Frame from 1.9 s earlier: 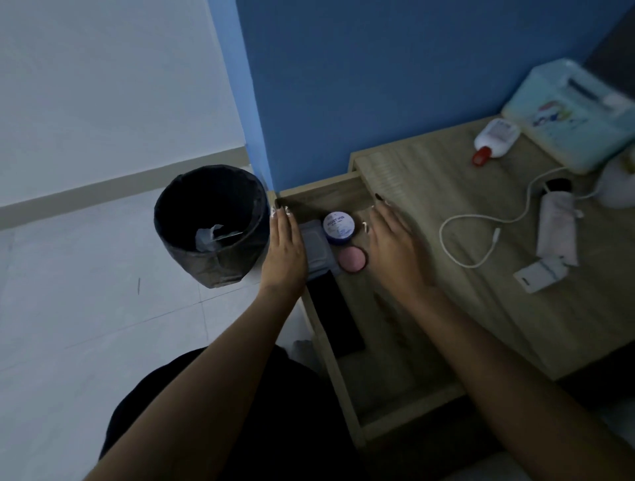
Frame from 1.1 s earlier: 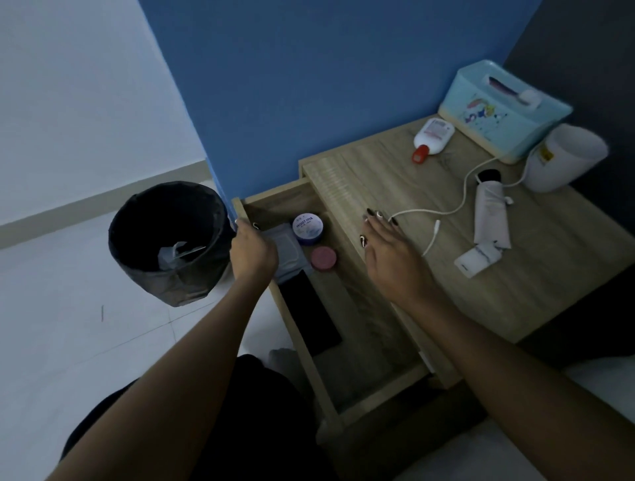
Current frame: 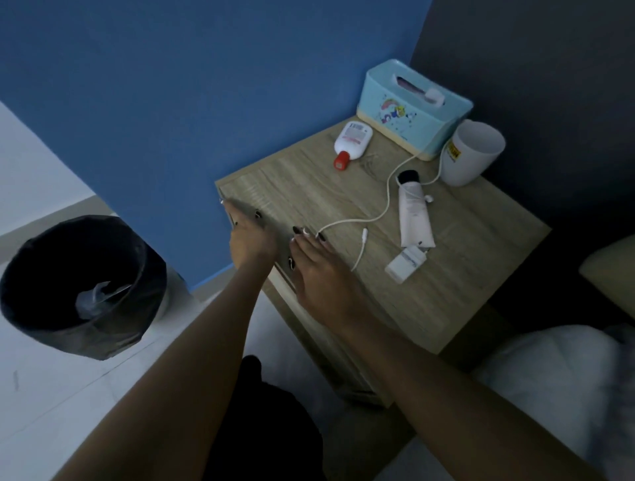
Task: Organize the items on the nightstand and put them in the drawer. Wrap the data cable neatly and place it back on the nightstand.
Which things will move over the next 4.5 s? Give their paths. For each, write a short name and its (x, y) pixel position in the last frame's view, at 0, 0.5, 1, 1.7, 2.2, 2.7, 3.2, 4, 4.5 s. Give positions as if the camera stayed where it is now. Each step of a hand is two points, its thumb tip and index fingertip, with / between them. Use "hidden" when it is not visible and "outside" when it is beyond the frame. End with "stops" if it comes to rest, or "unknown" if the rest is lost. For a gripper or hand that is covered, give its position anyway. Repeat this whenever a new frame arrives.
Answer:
white data cable: (383, 211) (383, 211) (363, 228) (448, 6) outside outside outside outside outside
left hand: (256, 215)/(218, 200) (284, 218)/(237, 203) (298, 205)/(255, 190) (332, 87)/(320, 42) (419, 23)/(423, 36) outside outside unknown
right hand: (298, 262)/(294, 241) (289, 253)/(287, 243) (382, 196)/(398, 180) outside unknown

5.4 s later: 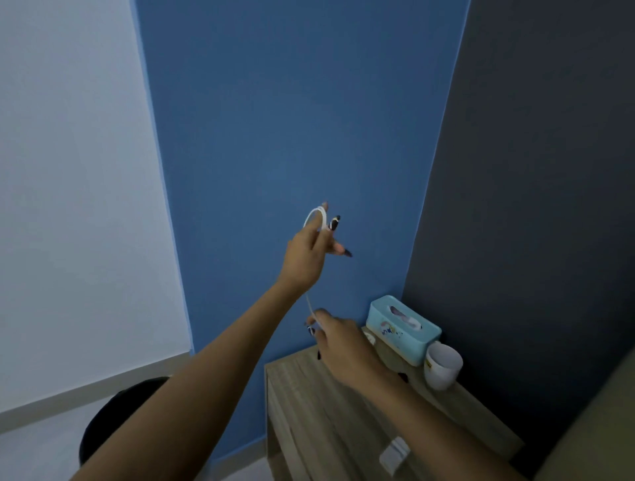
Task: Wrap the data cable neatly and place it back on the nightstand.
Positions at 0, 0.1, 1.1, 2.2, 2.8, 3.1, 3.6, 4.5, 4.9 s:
white data cable: (316, 238) (320, 245) (324, 248) (316, 266) (298, 283) (330, 263) (329, 258) (305, 264) (305, 266)
left hand: (326, 224)/(330, 204) (332, 241)/(339, 222) (329, 213)/(347, 222) (320, 245)/(337, 245) (296, 274)/(303, 279) (316, 260)/(319, 300) (317, 225)/(315, 255) (291, 240)/(307, 258) (293, 243)/(311, 258)
right hand: (317, 323)/(309, 323) (316, 321)/(308, 321) (312, 299)/(311, 304) (324, 284)/(315, 291) (313, 307)/(300, 319) (362, 246)/(354, 255) (330, 284)/(331, 288) (318, 285)/(313, 300) (315, 290)/(305, 296)

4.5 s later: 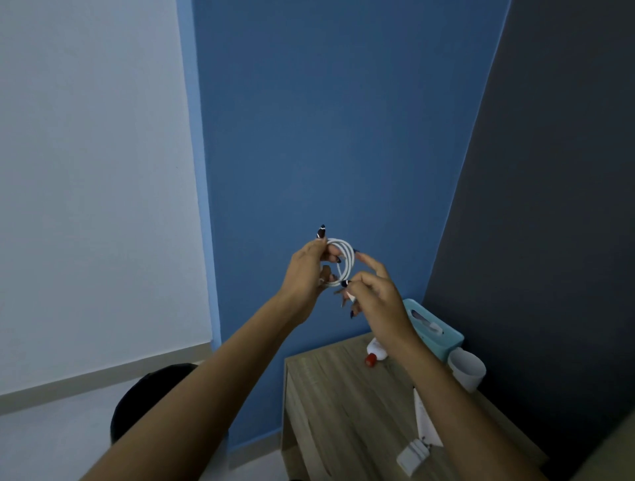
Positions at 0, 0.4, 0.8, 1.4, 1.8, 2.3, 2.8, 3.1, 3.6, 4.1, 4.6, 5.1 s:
white data cable: (337, 262) (338, 263) (345, 268) (340, 274) (342, 282) (348, 285) (342, 280) (332, 273) (367, 283) (406, 313) (455, 361) (480, 378)
white charger plug: (413, 456) (413, 456) (413, 456) (413, 456) (413, 456) (413, 456) (413, 456) (413, 456) (413, 456) (413, 456) (418, 441) (428, 407)
left hand: (324, 238)/(340, 256) (326, 240)/(343, 256) (333, 244)/(351, 259) (330, 254)/(343, 270) (330, 257)/(348, 271) (335, 259)/(338, 282) (325, 255)/(329, 280) (315, 245)/(322, 271) (358, 252)/(357, 277) (366, 288)/(369, 305) (432, 464)/(413, 411) (436, 417)/(428, 388)
right hand: (348, 283)/(343, 296) (346, 287)/(337, 291) (351, 290)/(340, 289) (345, 284)/(344, 280) (346, 285)/(352, 277) (351, 291)/(341, 299) (357, 303)/(343, 305) (364, 307)/(356, 318) (386, 282)/(375, 272) (426, 321)/(417, 317) (466, 364)/(463, 358) (493, 385)/(489, 380)

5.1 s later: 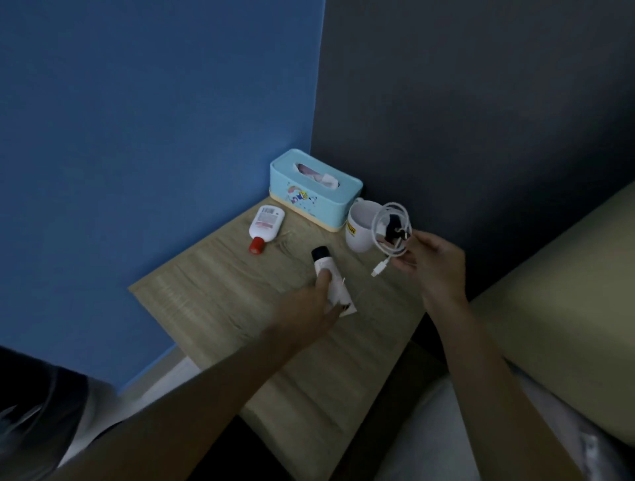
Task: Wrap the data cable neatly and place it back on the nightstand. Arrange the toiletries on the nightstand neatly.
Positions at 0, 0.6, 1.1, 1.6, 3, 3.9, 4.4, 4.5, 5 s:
white data cable: (391, 231) (403, 275) (404, 286) (406, 289) stops
white charger plug: (335, 292) (375, 259) (383, 266) (382, 266) (376, 270) stops
white bottle with red cap: (265, 226) (265, 226) (265, 226) (265, 226) (271, 227) (265, 202) (268, 198) (270, 195) (272, 191)
pale pink tube with black cap: (331, 278) (331, 278) (331, 278) (331, 278) (317, 276) (309, 215) (304, 205) (302, 202) (302, 197)
left hand: (345, 297)/(331, 263) (381, 261)/(364, 254) (391, 269)/(374, 254) (390, 271)/(374, 254) (270, 246)/(280, 219) (279, 214)/(257, 182) (282, 207)/(255, 190) (283, 204)/(257, 187) (284, 204)/(257, 183)
right hand: (408, 238)/(402, 232) (416, 280)/(415, 277) (420, 294)/(417, 293) (416, 296)/(427, 294) (309, 280)/(309, 254) (297, 238)/(310, 223) (300, 226)/(305, 212) (297, 223)/(304, 210) (295, 219)/(304, 209)

